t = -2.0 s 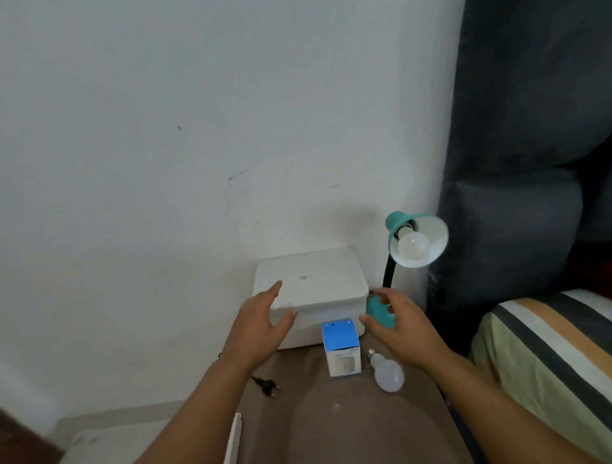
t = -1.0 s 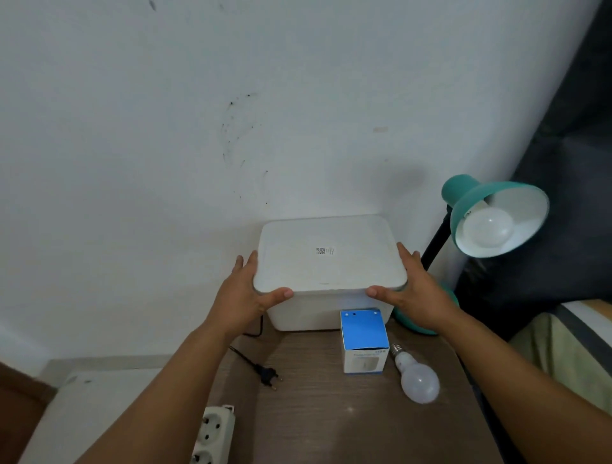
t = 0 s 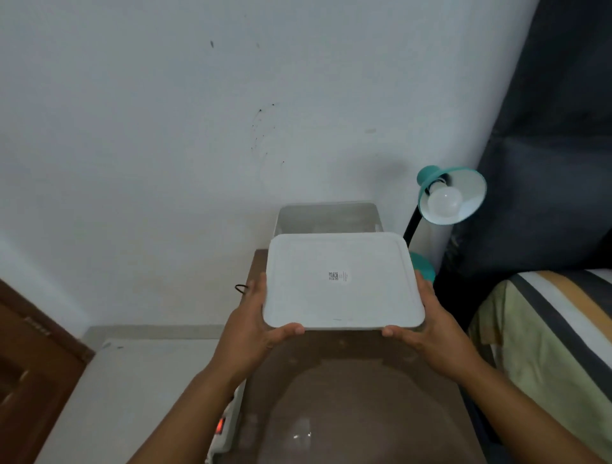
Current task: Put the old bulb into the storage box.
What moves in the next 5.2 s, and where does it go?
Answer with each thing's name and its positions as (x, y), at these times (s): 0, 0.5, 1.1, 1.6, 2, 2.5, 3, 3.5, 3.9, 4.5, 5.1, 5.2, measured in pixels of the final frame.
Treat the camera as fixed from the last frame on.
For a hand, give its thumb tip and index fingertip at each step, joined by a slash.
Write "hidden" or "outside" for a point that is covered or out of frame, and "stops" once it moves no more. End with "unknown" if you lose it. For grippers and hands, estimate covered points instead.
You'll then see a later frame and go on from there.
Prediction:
white storage box lid: (342, 279) (352, 381) (350, 399) stops
white light bulb: (394, 319) (394, 319) (394, 319) (394, 319) (394, 319) (394, 319) (394, 319) (390, 257) (354, 217) (356, 229) (352, 233) (352, 233)
left hand: (311, 323)/(282, 265) (316, 448)/(284, 378) (319, 461)/(273, 391) (317, 458)/(273, 393) (319, 411)/(280, 358) (311, 266)/(281, 243) (299, 252)/(277, 233) (299, 250)/(270, 230) (296, 250)/(269, 230) (297, 250)/(270, 231) (297, 263)/(262, 235) (301, 282)/(268, 250)
right hand: (379, 329)/(402, 266) (401, 448)/(422, 381) (395, 454)/(427, 388) (393, 456)/(427, 390) (400, 405)/(420, 371) (385, 334)/(406, 307) (385, 331)/(401, 310) (381, 278)/(402, 246) (345, 225)/(362, 209) (348, 237)/(367, 223) (369, 271)/(380, 241) (376, 293)/(388, 262)

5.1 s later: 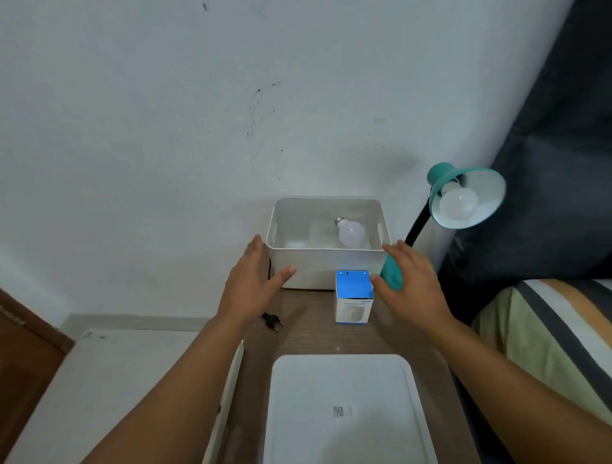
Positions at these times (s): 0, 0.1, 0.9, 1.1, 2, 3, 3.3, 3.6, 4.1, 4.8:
white storage box lid: (347, 412) (347, 412) (347, 412) (345, 406) (358, 351) (327, 219) stops
left hand: (294, 265)/(256, 231) (298, 287)/(263, 249) outside/(264, 401) outside/(260, 402) (306, 417)/(265, 347) (291, 252)/(283, 217) (293, 249)/(285, 220) (294, 251)/(283, 223) (282, 259)/(267, 240) (219, 361)/(201, 329)
right hand: (373, 276)/(385, 243) (379, 300)/(392, 266) outside/(427, 402) outside/(423, 401) (425, 429)/(447, 363) (368, 248)/(379, 216) (369, 246)/(375, 220) (368, 250)/(382, 220) (378, 251)/(398, 226) (274, 318)/(273, 293)

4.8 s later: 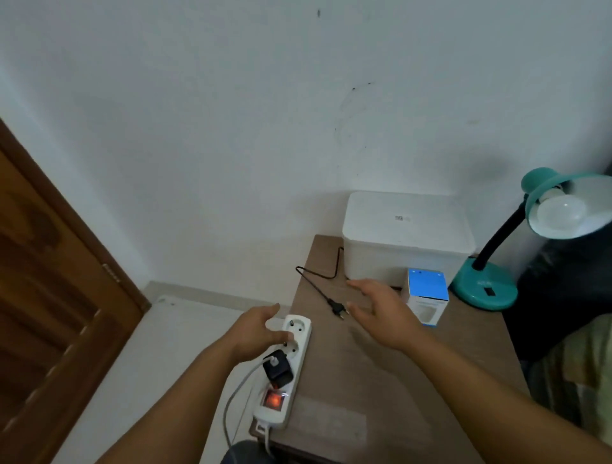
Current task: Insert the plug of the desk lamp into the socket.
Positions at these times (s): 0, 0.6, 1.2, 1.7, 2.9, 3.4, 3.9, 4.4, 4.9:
black lamp plug: (337, 308) (339, 306) (331, 305) (308, 308) (293, 326) stops
left hand: (294, 334)/(276, 305) (293, 339)/(292, 315) (288, 339)/(287, 318) (288, 339)/(288, 317) (289, 335)/(290, 313) (289, 336)/(290, 314) (287, 334)/(294, 321) (327, 313)/(320, 287) (440, 368)/(423, 333)
right hand: (348, 303)/(348, 281) (329, 306)/(334, 303) (324, 307)/(321, 304) (306, 309)/(304, 301) (297, 322)/(289, 321) (297, 326)/(292, 323) (301, 326)/(296, 311) (380, 344)/(375, 324) (491, 388)/(492, 358)

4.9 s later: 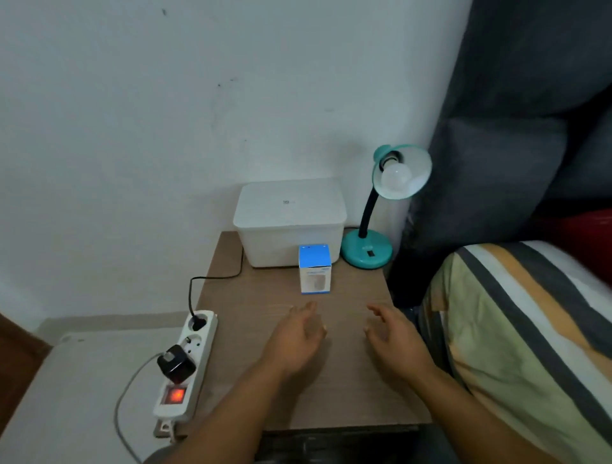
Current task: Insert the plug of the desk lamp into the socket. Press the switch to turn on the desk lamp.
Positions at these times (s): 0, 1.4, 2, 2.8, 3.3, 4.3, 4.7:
left hand: (324, 322)/(312, 297) (361, 315)/(351, 293) (364, 310)/(353, 280) stops
right hand: (366, 328)/(367, 304) (364, 278)/(374, 250) stops

